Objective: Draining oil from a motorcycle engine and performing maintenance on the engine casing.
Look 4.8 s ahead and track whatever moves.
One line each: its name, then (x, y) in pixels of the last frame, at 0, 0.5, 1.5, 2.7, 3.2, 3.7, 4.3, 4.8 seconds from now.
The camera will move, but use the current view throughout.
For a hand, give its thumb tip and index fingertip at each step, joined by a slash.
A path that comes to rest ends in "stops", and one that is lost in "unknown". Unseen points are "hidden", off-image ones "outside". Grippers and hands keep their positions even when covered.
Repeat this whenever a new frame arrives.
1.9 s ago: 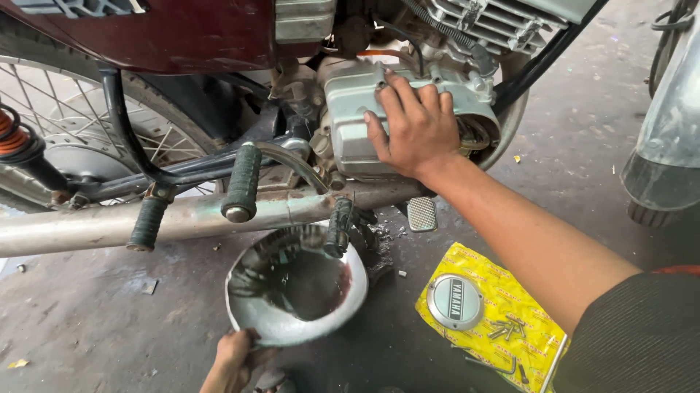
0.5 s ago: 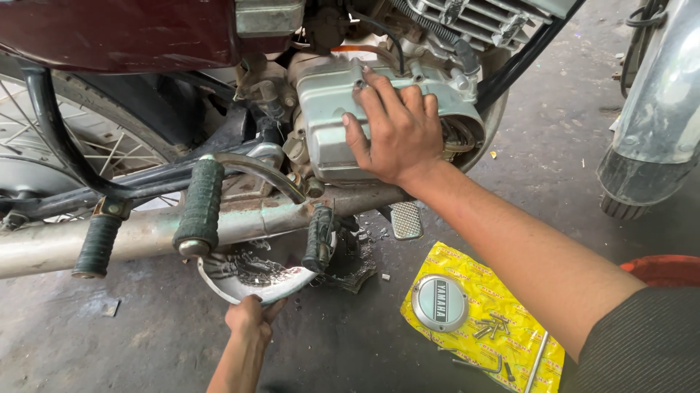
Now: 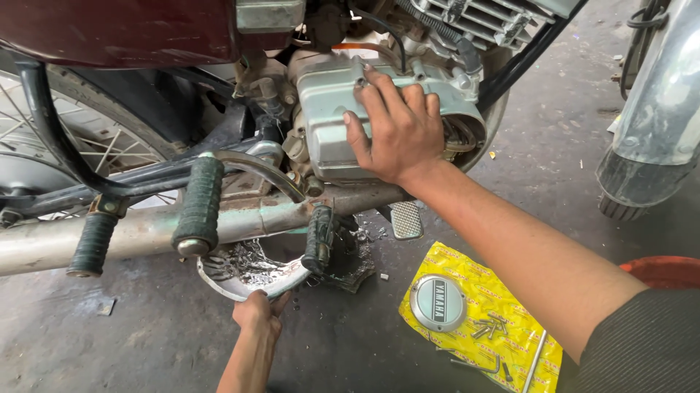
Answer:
metal oil drain pan: (260, 260) (260, 262) (262, 262) (258, 272) (314, 308) (408, 276) (404, 250) (401, 252)
left hand: (261, 295)/(253, 282) (261, 296)/(252, 285) (263, 296)/(253, 289) (259, 310)/(255, 304) (285, 369)/(286, 360) (361, 317)/(366, 302) (377, 274)/(371, 266) (302, 206)/(278, 206)
right hand: (350, 118)/(364, 97) (350, 119)/(362, 98) (350, 119)/(362, 99) (350, 121)/(362, 100) (349, 126)/(362, 103) (351, 127)/(364, 105) (350, 131)/(358, 105) (452, 143)/(467, 128)

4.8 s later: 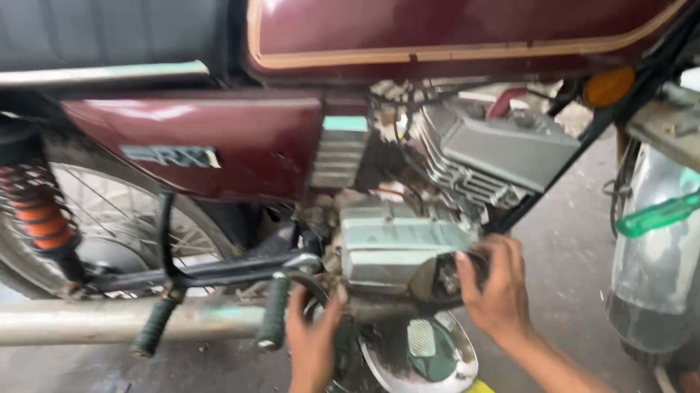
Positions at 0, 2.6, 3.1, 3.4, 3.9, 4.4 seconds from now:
green-handled screwdriver with yellow shaft: (663, 214) hidden hidden hidden (320, 369) (323, 360)
kick-start lever with rubber grip: (287, 291) (287, 291) (296, 272) (289, 263) (294, 264) (296, 263)
left hand: (334, 295)/(312, 291) (306, 366)/(293, 308) (339, 248)/(310, 275) (324, 236)/(298, 267) (330, 238)/(300, 267) (331, 237)/(303, 267)

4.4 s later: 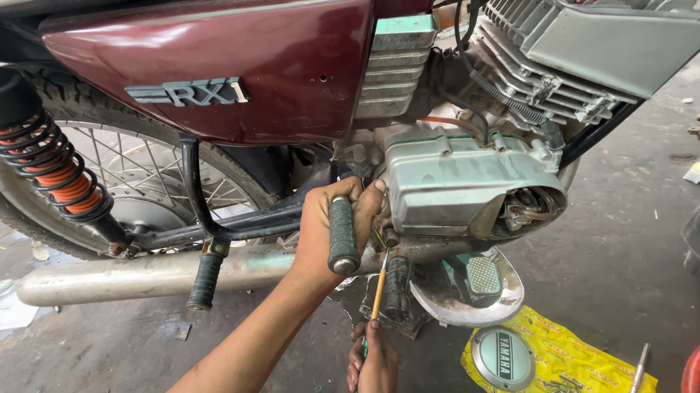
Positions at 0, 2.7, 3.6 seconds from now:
green-handled screwdriver with yellow shaft: (373, 314) hidden (442, 140)
kick-start lever with rubber grip: (342, 218) (341, 241) (350, 240)
left hand: (381, 184)/(350, 222) (373, 193)/(383, 214) (367, 187)/(383, 217)

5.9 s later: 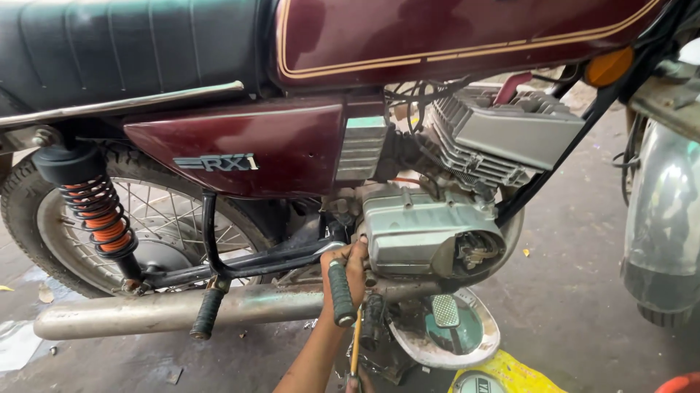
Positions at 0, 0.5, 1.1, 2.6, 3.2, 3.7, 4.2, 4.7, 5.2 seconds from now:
green-handled screwdriver with yellow shaft: hidden (351, 357) (358, 358) (354, 353) (362, 349) (374, 349) (373, 346) (370, 342) (366, 343)
kick-start lever with rubber grip: (340, 278) (334, 279) (329, 276) (314, 266) stops
left hand: (363, 238)/(369, 268) (362, 237)/(363, 268) (360, 238)/(359, 268) (354, 233)/(349, 263) (356, 234)/(356, 259) (355, 234)/(352, 264) (352, 235)/(353, 262) (355, 236)/(362, 258) (365, 327)/(368, 350)

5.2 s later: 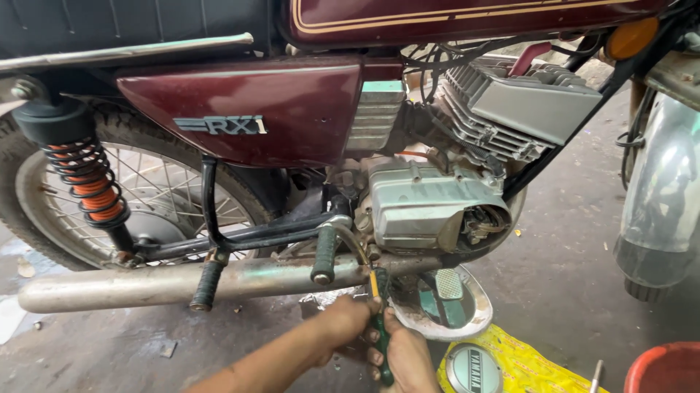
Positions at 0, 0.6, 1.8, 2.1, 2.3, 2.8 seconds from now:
green-handled screwdriver with yellow shaft: (380, 317) (376, 299) (374, 319) (372, 311) (370, 297) (367, 295)
left hand: (380, 301)/(382, 323) (382, 295)/(373, 318) (390, 281)/(375, 320) (386, 282)/(367, 317) (388, 288)/(367, 321) (378, 288)/(373, 329)
right hand: (389, 310)/(374, 317) (397, 334)/(395, 339) unknown

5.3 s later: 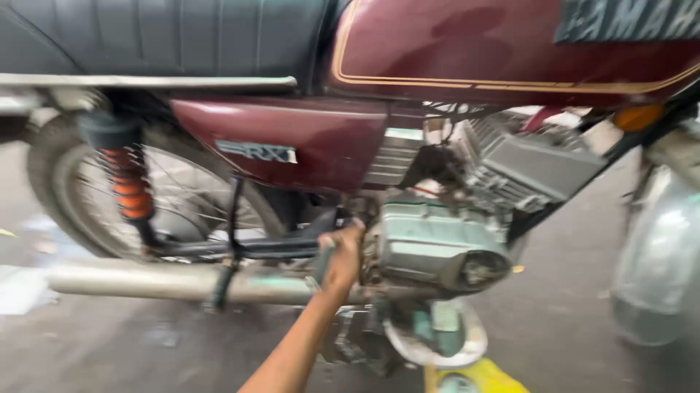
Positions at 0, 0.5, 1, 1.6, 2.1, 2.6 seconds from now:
green-handled screwdriver with yellow shaft: hidden hidden (535, 336) (414, 251) (420, 292) outside
kick-start lever with rubber grip: (326, 252) (323, 267) (331, 280) (328, 258) (334, 260) (321, 264)
left hand: (350, 233)/(358, 259) (364, 237)/(360, 268) (360, 241)/(357, 271) (350, 227)/(361, 244) (392, 259)/(368, 254) (380, 261)/(363, 264)

